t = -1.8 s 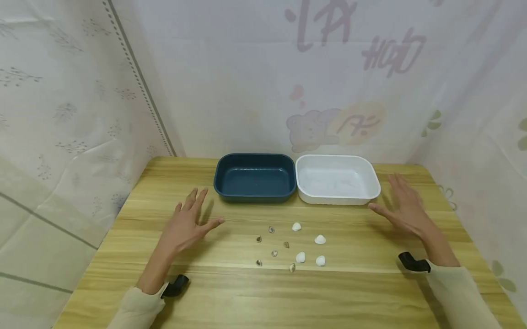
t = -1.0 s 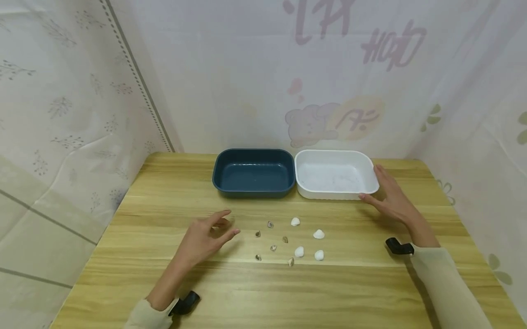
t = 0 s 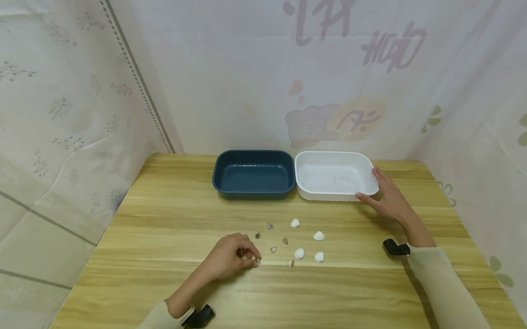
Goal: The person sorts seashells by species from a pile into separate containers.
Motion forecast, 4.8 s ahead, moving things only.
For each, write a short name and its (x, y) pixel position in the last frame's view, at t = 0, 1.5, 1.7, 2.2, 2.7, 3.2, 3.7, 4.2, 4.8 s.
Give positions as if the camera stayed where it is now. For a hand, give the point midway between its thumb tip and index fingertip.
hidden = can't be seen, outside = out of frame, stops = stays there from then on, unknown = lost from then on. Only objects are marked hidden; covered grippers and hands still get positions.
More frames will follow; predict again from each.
small brown and white spiral shell: (257, 261) (270, 231) (274, 221) (285, 199) (298, 181) (311, 171) (315, 167) (315, 178) (315, 178)
left hand: (252, 264) (263, 234) (267, 224) (279, 201) (293, 182) (305, 173) (310, 169) (312, 167) (307, 177)

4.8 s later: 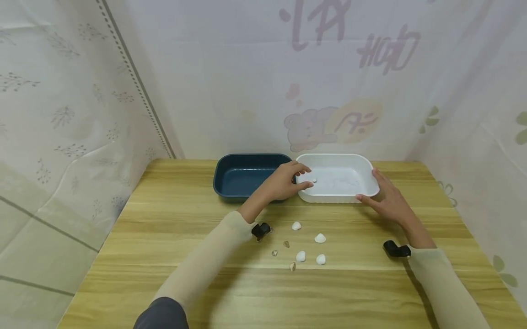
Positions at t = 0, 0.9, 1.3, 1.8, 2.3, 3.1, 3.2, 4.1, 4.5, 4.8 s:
small gray spiral shell: (271, 229) (271, 229) (271, 229) (271, 229) (271, 229) (274, 222) (276, 219) (297, 195) (300, 186) (304, 181)
left hand: (306, 179) (284, 208) (271, 222) (266, 229) (266, 231) (268, 223) (270, 220) (290, 197) (295, 187) (299, 182)

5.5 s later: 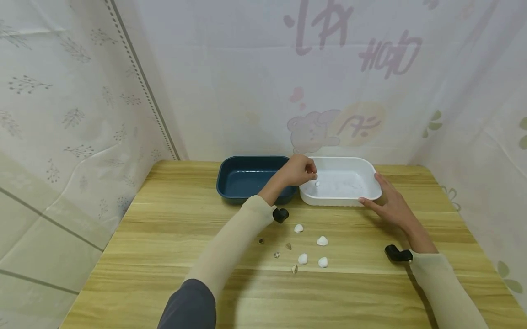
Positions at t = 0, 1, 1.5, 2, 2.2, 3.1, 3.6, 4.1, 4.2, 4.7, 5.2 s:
small gray spiral shell: (316, 176) (309, 187) stops
small dark brown spiral shell: (261, 240) (261, 240) (261, 240) (261, 240) (261, 240) (261, 240) (261, 239) (261, 241) (261, 241) (263, 236) (269, 224)
left hand: (310, 177) (304, 178) (295, 189) (282, 204) (276, 212) (256, 238) (255, 242) (256, 243) (256, 242) (256, 238) (263, 227)

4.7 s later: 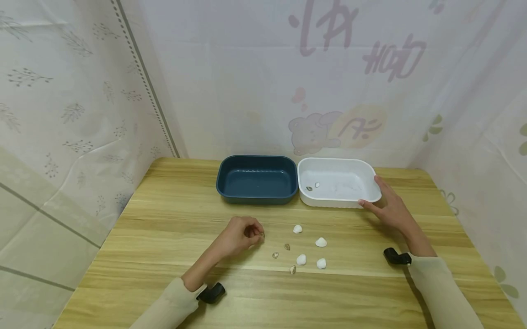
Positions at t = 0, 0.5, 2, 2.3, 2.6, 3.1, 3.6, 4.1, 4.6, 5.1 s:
small dark brown spiral shell: (263, 236) (269, 225) (303, 188) (308, 182) (315, 181) (320, 180) hidden hidden hidden hidden
left hand: (256, 239) (263, 227) (299, 190) (304, 184) (310, 184) (315, 182) (317, 182) (315, 183) (305, 193) (293, 207)

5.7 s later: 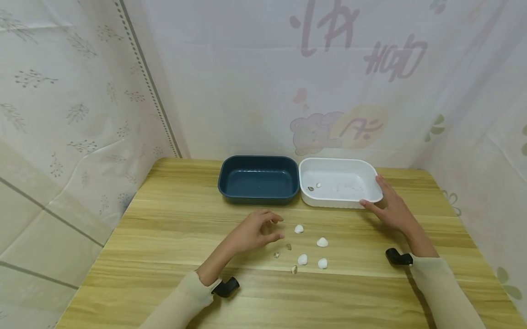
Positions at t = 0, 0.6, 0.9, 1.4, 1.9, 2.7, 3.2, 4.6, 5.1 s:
small beige spiral shell: (277, 255) (277, 255) (277, 254) (278, 255) (280, 246) (289, 222) (297, 208) (312, 176) (314, 170)
left hand: (277, 230) (272, 255) (272, 257) (272, 258) (274, 249) (283, 224) (292, 210) (307, 178) (310, 171)

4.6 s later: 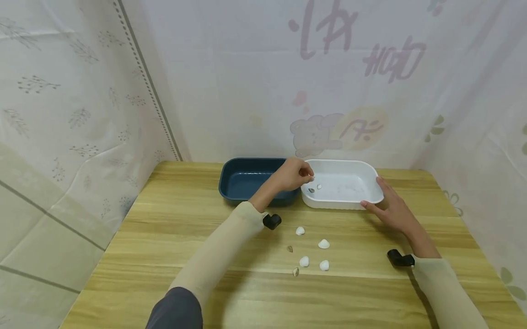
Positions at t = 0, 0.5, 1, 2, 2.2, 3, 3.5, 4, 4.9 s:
small beige spiral shell: (312, 177) (314, 171) (312, 167) (306, 185) (305, 189) stops
left hand: (308, 179) (310, 172) (308, 169) (304, 184) (303, 191) (292, 220) (285, 245) (285, 252) (285, 253)

